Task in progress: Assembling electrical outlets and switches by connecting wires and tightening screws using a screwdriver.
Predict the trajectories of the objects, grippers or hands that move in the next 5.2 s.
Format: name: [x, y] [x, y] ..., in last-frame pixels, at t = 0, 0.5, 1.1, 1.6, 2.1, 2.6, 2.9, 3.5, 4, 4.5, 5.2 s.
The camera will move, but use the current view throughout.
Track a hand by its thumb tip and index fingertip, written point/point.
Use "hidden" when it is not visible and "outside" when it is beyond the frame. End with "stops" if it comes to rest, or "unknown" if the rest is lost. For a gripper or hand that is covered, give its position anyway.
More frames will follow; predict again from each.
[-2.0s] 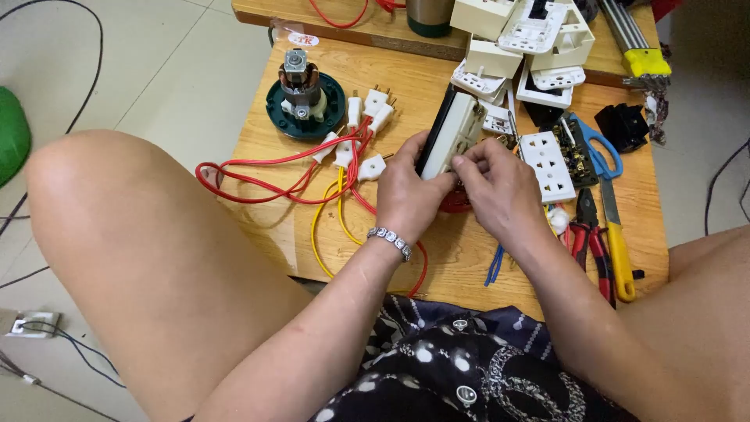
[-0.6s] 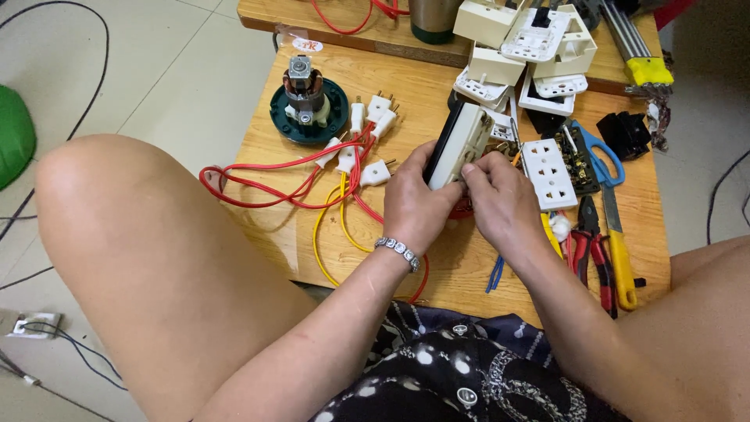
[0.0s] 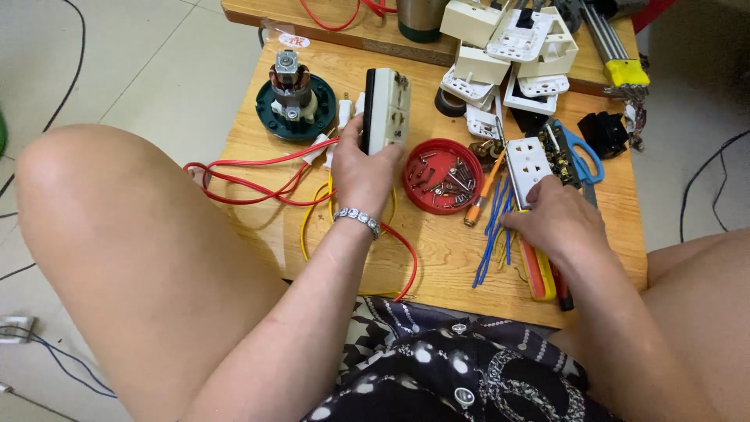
cream socket block with black base: [386, 111] [390, 114] [396, 114] [400, 114] [402, 115] [404, 115] [404, 115] [409, 116] [410, 118] stops
large yellow and red screwdriver: [526, 229] [525, 211] [511, 219] [506, 222] [506, 222] [506, 223] [506, 220] [503, 224] [502, 220] [501, 229] [492, 241]
left hand: [401, 145]/[364, 114] [390, 152]/[363, 117] [390, 154]/[372, 109] [395, 156]/[379, 108] [395, 156]/[381, 108] [396, 159]/[383, 108] [397, 155]/[385, 105] [400, 152]/[390, 101] [402, 154]/[393, 104] [402, 149]/[392, 98] [406, 151]/[399, 103]
right hand: [506, 222]/[532, 207] [524, 210]/[530, 194] [496, 233]/[489, 201] [496, 238]/[488, 210] [493, 237]/[489, 210] [494, 236]/[488, 211] [493, 231]/[486, 205] [501, 240]/[492, 212] [497, 225]/[490, 214] [489, 238]/[481, 219] [482, 222]/[461, 225]

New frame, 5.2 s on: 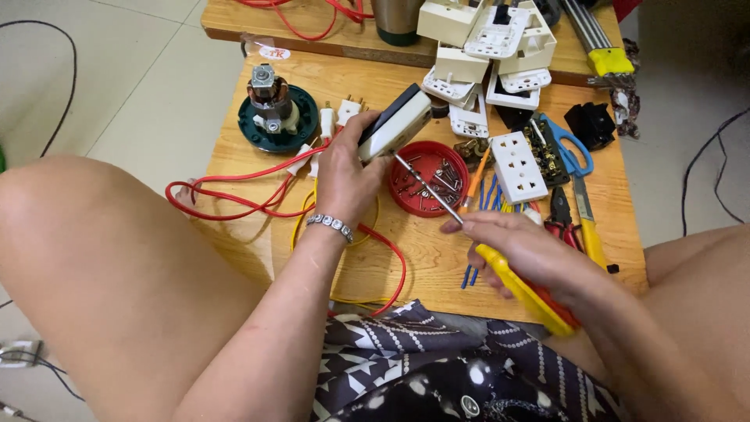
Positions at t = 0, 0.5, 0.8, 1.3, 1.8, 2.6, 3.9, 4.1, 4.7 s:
cream socket block with black base: [395, 123] [393, 120] [391, 118] [395, 125] [396, 128] [397, 127] [410, 144] [409, 145] [376, 120]
large yellow and red screwdriver: [478, 244] [481, 241] [474, 241] [484, 242] [488, 229] [484, 250] [501, 260] [498, 260] [493, 212]
left hand: [388, 158]/[377, 111] [386, 157]/[375, 106] [386, 155]/[374, 103] [388, 162]/[378, 111] [388, 165]/[378, 115] [389, 165]/[379, 113] [402, 183]/[392, 136] [399, 183]/[391, 134] [373, 163]/[356, 115]
right hand: [468, 225]/[449, 229] [463, 225]/[454, 243] [464, 218]/[438, 235] [465, 221]/[445, 233] [469, 210]/[456, 218] [453, 215]/[433, 225] [483, 275]/[475, 244] [513, 310]/[501, 261] [506, 239]/[515, 209]

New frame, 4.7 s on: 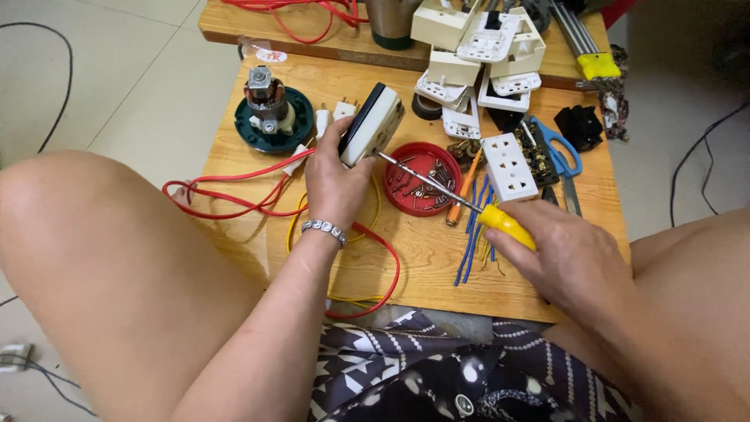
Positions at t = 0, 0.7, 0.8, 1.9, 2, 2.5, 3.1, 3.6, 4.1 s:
large yellow and red screwdriver: [484, 213] [485, 221] [489, 215] [482, 229] [481, 226] [482, 224] stops
right hand: [496, 239]/[505, 210] [507, 253]/[500, 219] [513, 248]/[507, 212] [523, 237]/[501, 246] [527, 231]/[503, 261] [508, 245]/[494, 233] [506, 254]/[491, 221] [533, 215]/[510, 251] [510, 234]/[497, 253]

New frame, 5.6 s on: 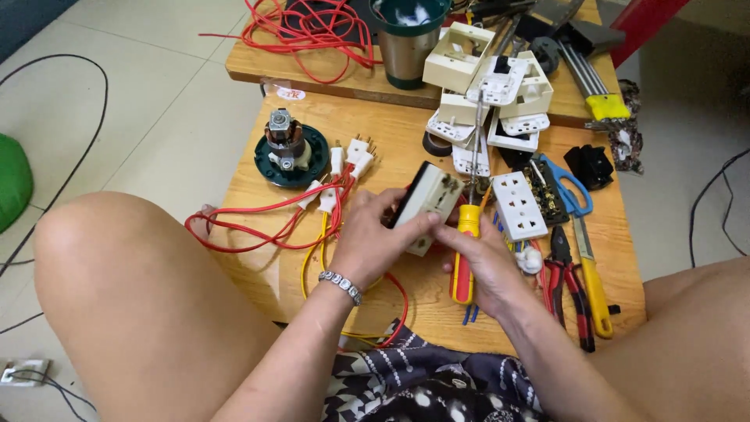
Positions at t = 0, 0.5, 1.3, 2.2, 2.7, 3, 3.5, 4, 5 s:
cream socket block with black base: [427, 206] [408, 210] [378, 207] [380, 198] [384, 189] [385, 190] [388, 189] [376, 183] [375, 190]
large yellow and red screwdriver: [470, 206] [442, 214] [439, 231] [491, 294] [489, 295] [493, 297] [500, 299] [480, 297] [551, 210]
small white crumpled wad: [530, 259] [530, 259] [530, 259] [530, 259] [530, 259] [530, 259] [530, 259] [530, 259] [563, 240]
left hand: [434, 218]/[407, 198] [433, 218]/[408, 189] [401, 192]/[375, 184] [393, 197]/[377, 173] [395, 200]/[376, 170] [398, 202]/[379, 172] [400, 206]/[386, 176] [390, 192]/[374, 177] [359, 164]/[370, 165]
right hand: [431, 226]/[444, 215] [413, 242]/[426, 221] [421, 259]/[430, 238] [495, 318]/[490, 282] [494, 316]/[490, 281] [497, 315]/[496, 274] [503, 302]/[489, 294] [482, 299]/[463, 290] [549, 225]/[576, 206]

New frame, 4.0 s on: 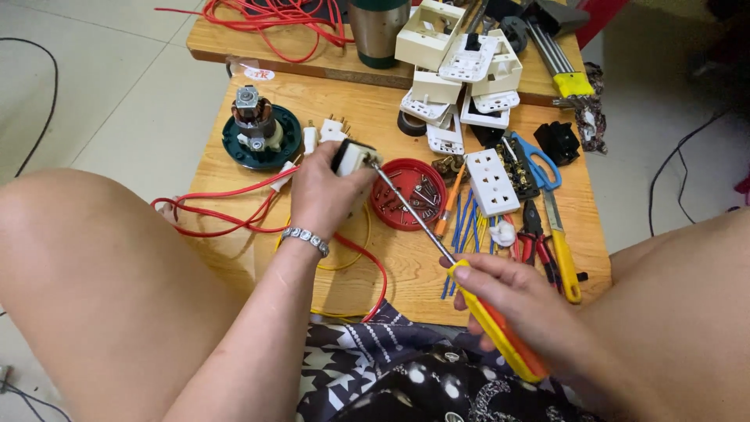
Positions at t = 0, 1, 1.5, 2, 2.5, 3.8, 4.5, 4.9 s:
cream socket block with black base: [355, 163] [354, 171] [357, 172] [357, 172] [356, 174] [365, 170] [412, 157] [487, 114]
large yellow and red screwdriver: [455, 264] [538, 181] [558, 170] [565, 170] [567, 164] [547, 166] stops
small white crumpled wad: [503, 233] [537, 216] [550, 210] stops
left hand: [369, 172]/[352, 157] [337, 143]/[349, 146] [342, 149]/[353, 152] [342, 149]/[352, 152] [342, 151]/[350, 153] [337, 136]/[360, 144] [396, 149]/[389, 139] [411, 206]/[408, 190]
right hand: [461, 275]/[443, 268] [526, 204]/[552, 185] [552, 196]/[575, 178] [574, 189]/[585, 202] [567, 186]/[583, 194] [540, 145]/[541, 132] [393, 196]/[427, 155] [504, 126]/[474, 127]

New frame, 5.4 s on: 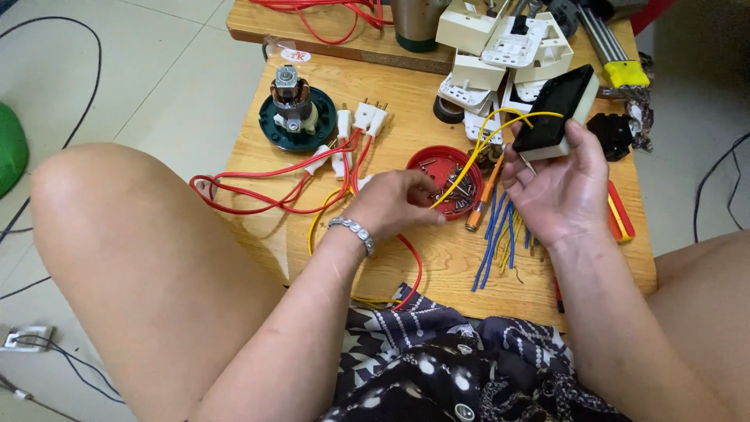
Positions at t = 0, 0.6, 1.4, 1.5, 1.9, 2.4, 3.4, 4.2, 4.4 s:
cream socket block with black base: [555, 113] [563, 101] [433, 105] [422, 108] [394, 106] stops
white plug with yellow cord: [341, 164] [341, 164] [341, 164] [341, 164] [341, 164] [384, 184] [379, 170] [379, 85] [280, 71]
left hand: [436, 222]/[435, 196] [422, 154]/[425, 120] [344, 135]/[355, 121] [356, 152]/[370, 144] [381, 196]/[381, 172] [372, 154]/[373, 163] [383, 183]/[366, 158] [385, 100]/[375, 92] [301, 79]/[292, 71]
right hand: [575, 120]/[538, 122] [571, 121]/[533, 108] [425, 140]/[460, 101] [420, 135]/[448, 103] [419, 146]/[428, 122] [384, 203]/[391, 203] [375, 208]/[379, 189] [394, 179]/[396, 165] [408, 196]/[404, 199]

